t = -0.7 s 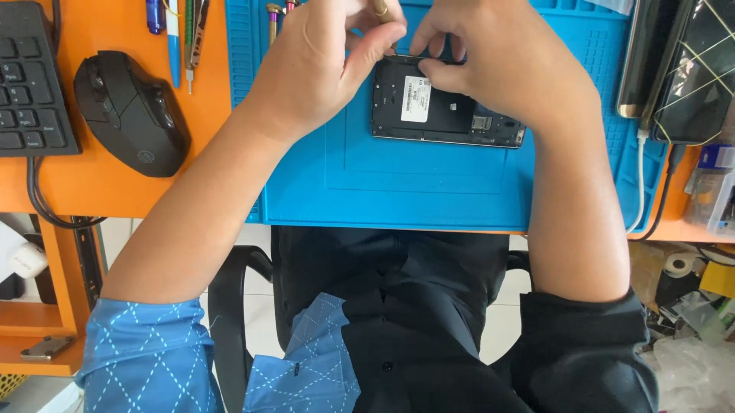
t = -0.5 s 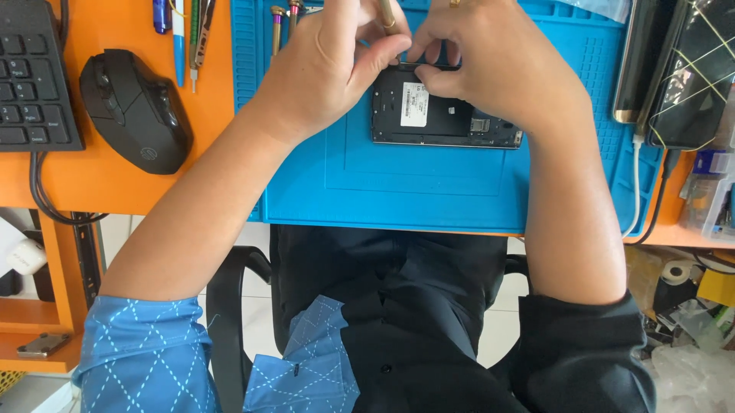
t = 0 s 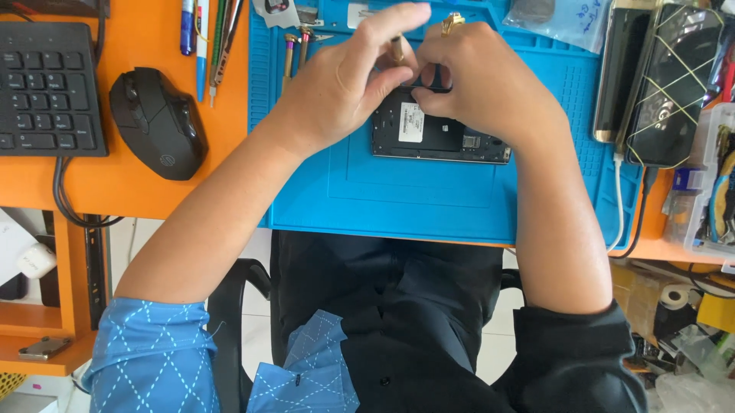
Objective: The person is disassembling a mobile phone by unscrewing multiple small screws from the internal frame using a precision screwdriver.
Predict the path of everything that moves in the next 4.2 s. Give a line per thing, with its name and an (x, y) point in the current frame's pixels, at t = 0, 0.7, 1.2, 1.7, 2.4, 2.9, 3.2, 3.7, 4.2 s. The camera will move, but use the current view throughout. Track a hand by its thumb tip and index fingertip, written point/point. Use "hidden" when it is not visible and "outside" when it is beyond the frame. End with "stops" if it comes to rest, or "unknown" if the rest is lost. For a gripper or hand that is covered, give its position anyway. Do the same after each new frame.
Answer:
gold precision screwdriver: (397, 52) (392, 37) (406, 54) (404, 66) (403, 57) (354, 14) (362, 23) (374, 38) (387, 43)
left hand: (408, 74)/(417, 15) (407, 68)/(401, 2) (409, 74)/(424, 21) (414, 78)/(433, 25) (412, 78)/(424, 17) (374, 28)/(369, 18) (369, 30)/(369, 18) (384, 57)/(379, 34) (391, 69)/(397, 24)

